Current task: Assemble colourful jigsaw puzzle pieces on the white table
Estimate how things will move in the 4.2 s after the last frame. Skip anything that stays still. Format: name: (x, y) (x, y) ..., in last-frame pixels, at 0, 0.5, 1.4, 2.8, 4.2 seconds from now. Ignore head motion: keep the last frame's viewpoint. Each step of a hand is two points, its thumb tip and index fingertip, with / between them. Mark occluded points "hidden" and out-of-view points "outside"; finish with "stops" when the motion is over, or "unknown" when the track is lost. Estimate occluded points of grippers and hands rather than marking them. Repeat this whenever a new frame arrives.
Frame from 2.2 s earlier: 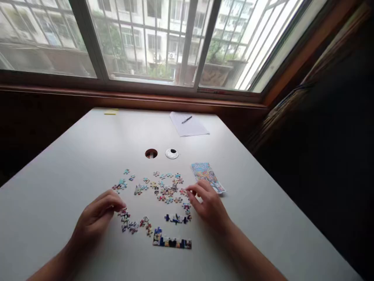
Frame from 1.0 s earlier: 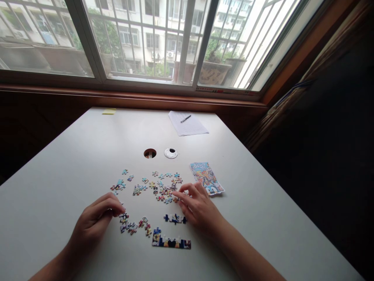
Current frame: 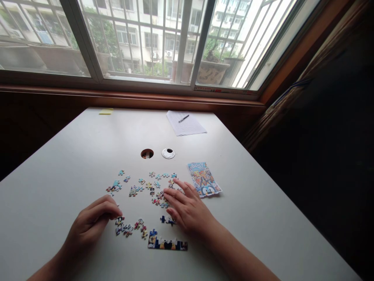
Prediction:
right hand: (168, 210)/(163, 195) (167, 213)/(162, 198) (167, 214)/(161, 200) (168, 215)/(161, 204) (181, 189)/(180, 185)

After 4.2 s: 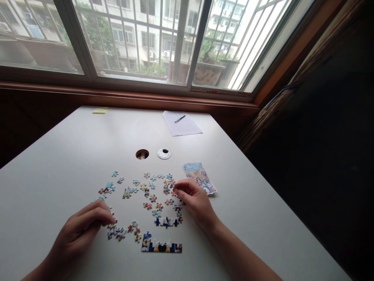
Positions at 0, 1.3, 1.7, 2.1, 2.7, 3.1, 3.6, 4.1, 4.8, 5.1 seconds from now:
right hand: (177, 191)/(175, 186) (177, 194)/(172, 191) (174, 195)/(171, 194) (175, 197)/(171, 198) (173, 198)/(168, 199) (167, 205)/(162, 207) (165, 206)/(160, 205) (162, 218)/(158, 214) (160, 221)/(162, 220) (164, 215)/(162, 218)

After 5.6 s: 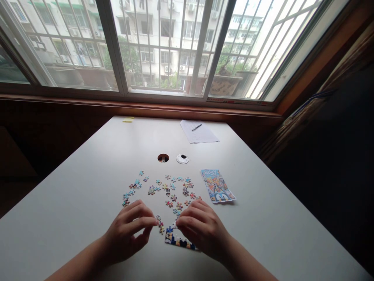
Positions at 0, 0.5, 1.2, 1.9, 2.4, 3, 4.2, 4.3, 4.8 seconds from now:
pale tan jigsaw piece: (160, 224) (167, 233) (151, 203) (147, 197) (151, 203) (150, 203) (150, 203) (150, 203) hidden
left hand: (149, 223)/(159, 226) (160, 233)/(168, 235) (144, 204)/(149, 205) (142, 200)/(146, 199) (145, 205)/(150, 205) (156, 228)/(169, 227) (165, 243)/(180, 244) (167, 240)/(179, 239) (182, 214)/(190, 209)
right hand: (180, 226)/(178, 227) (175, 235)/(174, 236) (176, 233)/(175, 233) (193, 218)/(191, 222) (224, 183)/(216, 189) (207, 200)/(202, 196) (203, 200)/(192, 195) (203, 200)/(192, 196) (198, 206)/(193, 202)

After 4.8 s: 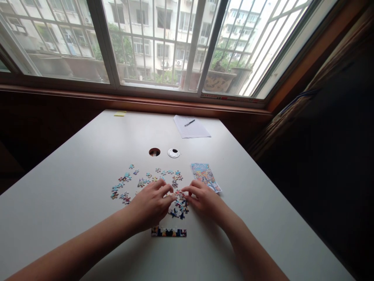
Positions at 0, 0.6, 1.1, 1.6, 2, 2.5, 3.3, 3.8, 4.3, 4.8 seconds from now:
left hand: (169, 204)/(177, 199) (168, 199)/(178, 194) (166, 203)/(180, 197) (165, 203)/(180, 197) (165, 202)/(180, 197) (164, 199)/(179, 194) (164, 196)/(173, 195) (163, 196)/(169, 198) (163, 196)/(168, 198) (166, 197)/(169, 202)

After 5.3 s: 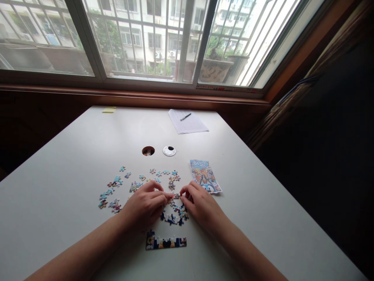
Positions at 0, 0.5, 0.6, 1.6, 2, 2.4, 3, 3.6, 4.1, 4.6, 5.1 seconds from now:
pink and orange jigsaw piece: (172, 196) (173, 198) (175, 200) (178, 200) (178, 200) (177, 200) (175, 197) (174, 195) stops
left hand: (162, 202)/(166, 207) (161, 203)/(166, 209) (162, 206)/(167, 211) (167, 210)/(171, 210) (167, 210)/(172, 209) (167, 209)/(171, 208) (166, 206)/(178, 200) (167, 205)/(177, 197) (165, 203)/(176, 198) (163, 200)/(172, 198) (161, 200)/(166, 203)
right hand: (184, 197)/(182, 197) (187, 193)/(184, 193) (186, 193)/(183, 193) (184, 195)/(181, 195) (185, 194)/(181, 195) (184, 194)/(180, 195) (187, 192)/(184, 194) (190, 202)/(184, 204) (190, 203)/(184, 205) (189, 209)/(186, 206) (186, 213)/(184, 211)

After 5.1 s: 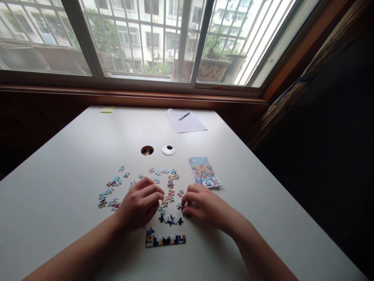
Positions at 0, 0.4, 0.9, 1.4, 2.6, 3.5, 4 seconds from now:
left hand: (160, 198)/(165, 201) (159, 197)/(164, 201) (150, 190)/(152, 200) (138, 188)/(136, 202) (86, 165)/(93, 165) (98, 162)/(105, 158) (98, 162)/(105, 160)
right hand: (185, 211)/(183, 209) (184, 204)/(185, 204) (187, 201)/(186, 203) (183, 201)/(177, 198) (185, 191)/(179, 190) (188, 187)/(182, 184) (193, 179)/(188, 178)

